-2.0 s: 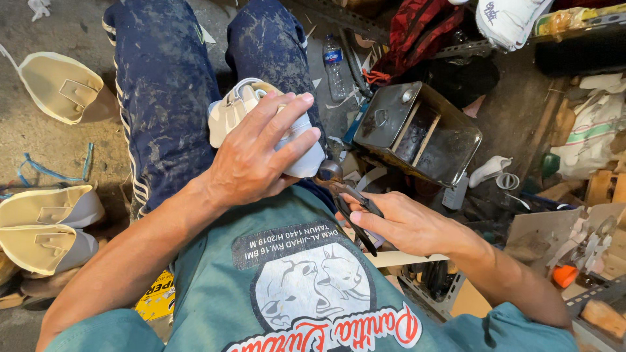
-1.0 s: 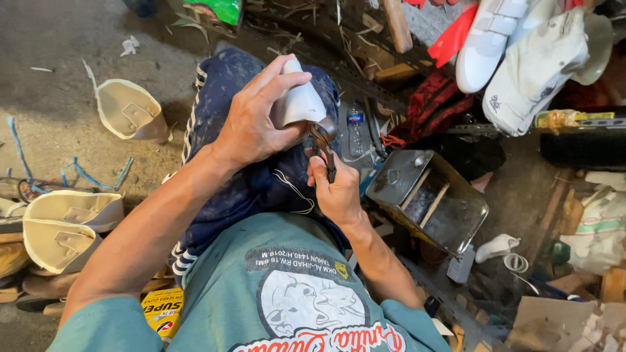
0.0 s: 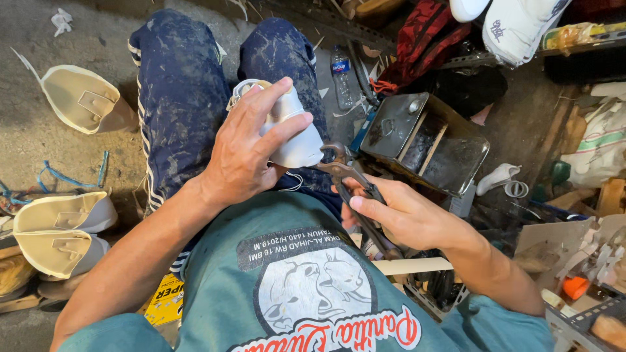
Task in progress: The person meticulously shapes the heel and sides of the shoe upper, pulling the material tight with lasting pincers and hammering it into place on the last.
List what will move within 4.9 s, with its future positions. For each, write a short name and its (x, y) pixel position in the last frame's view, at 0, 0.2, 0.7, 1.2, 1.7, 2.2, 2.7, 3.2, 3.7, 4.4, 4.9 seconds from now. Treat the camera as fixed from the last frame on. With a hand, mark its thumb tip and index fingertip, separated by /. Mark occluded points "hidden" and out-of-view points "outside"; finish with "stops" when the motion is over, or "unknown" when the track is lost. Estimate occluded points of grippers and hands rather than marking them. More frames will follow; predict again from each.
white shoe upper on a last: (286, 127) (274, 105) (229, 73) (255, 106) (267, 64) (281, 94) (288, 86) (232, 50) (249, 74) (246, 65) (254, 98)
lasting pincers: (352, 188) (329, 169) (297, 149) (311, 166) (326, 178) (323, 154) (326, 141) (304, 175) (313, 175) stops
left hand: (268, 156)/(303, 116) (282, 130)/(285, 89) (255, 106)/(211, 31) (268, 130)/(227, 56) (274, 98)/(239, 10) (274, 124)/(277, 50) (278, 118)/(281, 35) (256, 94)/outside (257, 103)/(219, 23) (258, 96)/(226, 26) (266, 125)/(281, 93)
right hand: (351, 199)/(346, 210) (330, 178)/(315, 173) (305, 162)/(298, 154) (338, 62)/(332, 37) (339, 180)/(319, 180) (327, 171)/(329, 140) (326, 158)/(323, 165) (310, 192)/(307, 166) outside outside (298, 114)/(308, 107)

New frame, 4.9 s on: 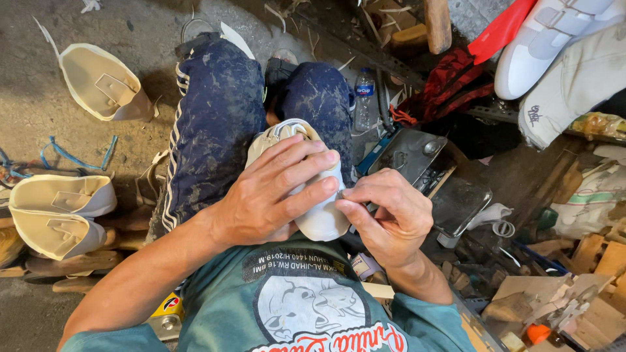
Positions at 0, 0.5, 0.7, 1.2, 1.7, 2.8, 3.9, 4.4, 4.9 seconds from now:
white shoe upper on a last: (301, 181) (299, 180) (297, 179) (295, 178) (297, 173) (296, 164) (294, 165) (294, 161) (300, 171)
wooden-handled cobbler's hammer: (437, 24) (437, 24) (437, 24) (437, 24) (437, 24) (391, 115) (356, 107) (392, 154) (396, 180)
left hand: (307, 206)/(331, 186) (311, 208)/(326, 189) (309, 209)/(324, 189) (302, 205)/(320, 186) (308, 191)/(292, 138) (306, 183)/(283, 114) (307, 186)/(286, 120) (299, 193)/(282, 116) (308, 192)/(284, 125)
right hand: (340, 200)/(351, 195) (335, 204)/(346, 199) (334, 204)/(344, 199) (330, 189)/(335, 189) (373, 115)/(367, 115) (328, 145)/(357, 132) (339, 129)/(342, 112) (378, 171)/(372, 152) (397, 201)/(380, 177)

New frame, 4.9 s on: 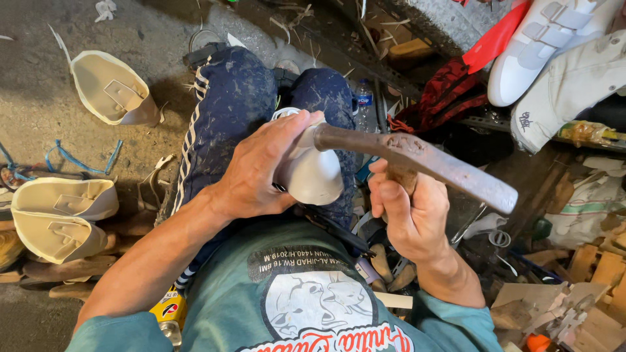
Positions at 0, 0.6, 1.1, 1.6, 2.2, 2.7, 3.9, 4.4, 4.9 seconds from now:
white shoe upper on a last: (311, 164) (274, 136) (292, 142) (308, 150) (313, 178) (313, 174) (308, 144) (294, 133) (324, 134)
lasting pincers: (335, 230) (335, 230) (335, 230) (333, 222) (331, 216) (343, 190) (344, 182) (382, 189) (384, 167)
wooden-handled cobbler's hammer: (404, 164) (466, 23) (461, 86) stops
left hand: (317, 186)/(298, 119) (337, 187)/(390, 114) (249, 177)/(242, 149) (293, 181)/(321, 140) (291, 225)/(330, 167) (289, 216)/(333, 161) (290, 175)/(330, 147) (302, 168)/(313, 122) (315, 152)/(326, 135)
right hand: (403, 188)/(386, 169) (450, 33)/(458, 11) (357, 98)/(358, 75) (344, 257)/(361, 221) (340, 225)/(342, 221) (344, 198)/(329, 200) (343, 189)/(328, 196) (364, 205)/(356, 186) (359, 182)/(373, 178)

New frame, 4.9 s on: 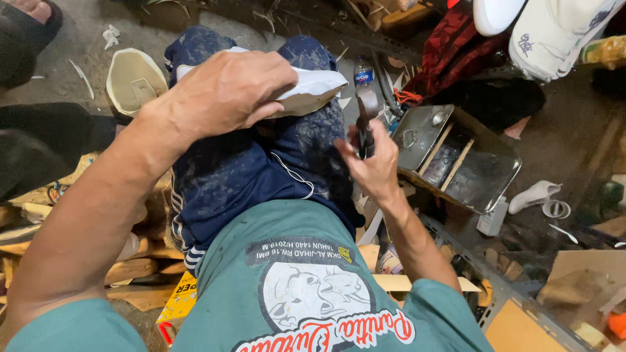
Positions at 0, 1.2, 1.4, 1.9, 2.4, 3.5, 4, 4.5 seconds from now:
white shoe upper on a last: (284, 88) (254, 90) (252, 90) (221, 86) (236, 89) (218, 83) (243, 88) (213, 86)
lasting pincers: (366, 122) (342, 30) (343, 41) (287, 94) (358, 3) (287, 110) (367, 24) (283, 111)
left hand: (280, 109)/(284, 87) (287, 64)/(283, 64) (279, 61)/(286, 68) (288, 70)/(290, 74) (288, 82)/(284, 81) (292, 62)/(288, 68) (286, 66)/(282, 75) (290, 66)/(283, 74)
right hand: (339, 139)/(353, 133) (318, 55)/(327, 52) (313, 63)/(325, 49) (305, 63)/(299, 65) (333, 19)/(338, 6) (296, 60)/(303, 68) (325, 57)/(341, 45) (297, 62)/(300, 71)

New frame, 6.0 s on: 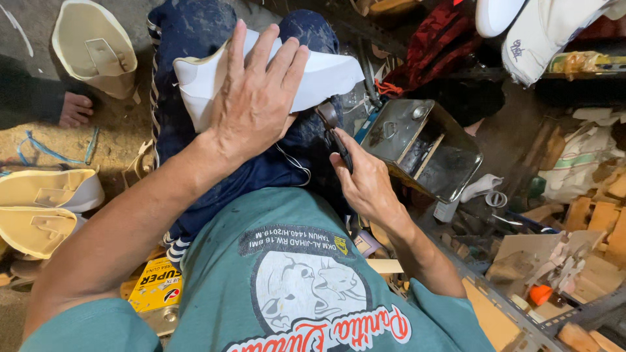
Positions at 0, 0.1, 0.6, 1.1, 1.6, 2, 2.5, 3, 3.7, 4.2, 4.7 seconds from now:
white shoe upper on a last: (269, 80) (269, 85) (275, 93) (276, 64) (285, 51) (283, 60) (279, 71) (277, 73) (274, 69) (269, 69) (263, 71)
lasting pincers: (335, 135) (338, 140) (340, 150) (336, 104) (331, 88) (327, 93) (322, 117) (338, 111) (338, 81) (330, 76) (344, 71)
left hand: (291, 95)/(304, 49) (293, 84)/(308, 57) (305, 91)/(317, 71) (298, 87)/(315, 40) (301, 68)/(313, 31) (299, 71)/(312, 41) (299, 100)/(319, 51) (313, 67)/(307, 57) (301, 64)/(294, 57) (294, 73)/(311, 45) (295, 74)/(315, 47)
right hand: (335, 159)/(337, 131) (337, 166)/(337, 138) (345, 178)/(342, 165) (337, 128)/(342, 136) (330, 107)/(331, 123) (328, 115)/(324, 125) (323, 131)/(327, 132) (332, 134)/(325, 123) (330, 107)/(344, 74) (334, 108)/(350, 76) (331, 105)/(345, 66)

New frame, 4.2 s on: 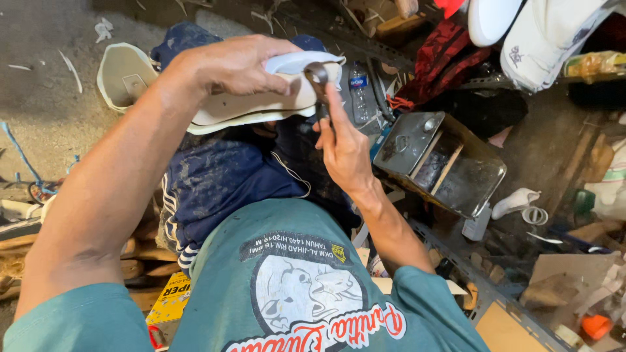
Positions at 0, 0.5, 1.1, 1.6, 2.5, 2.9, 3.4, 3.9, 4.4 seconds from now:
white shoe upper on a last: (266, 90) (261, 92) (250, 96) (145, 108) (240, 88) (247, 90) (262, 105) (265, 97) (262, 71)
lasting pincers: (321, 93) (334, 88) (380, 128) (347, 126) (278, 150) (277, 151) (288, 165) (287, 157) (283, 122)
left hand: (288, 92)/(305, 66) (289, 93)/(308, 67) (327, 114)/(321, 83) (140, 111)/(91, 71) (220, 122)/(202, 91) (230, 128)/(210, 97) (241, 137)/(235, 119) (239, 136)/(233, 109) (234, 102)/(226, 70)
right hand: (328, 122)/(339, 92) (325, 120)/(333, 83) (363, 138)/(364, 121) (331, 148)/(333, 137) (279, 170)/(277, 156) (281, 174)/(276, 153) (292, 188)/(289, 174) (292, 181)/(290, 174) (287, 139)/(287, 137)

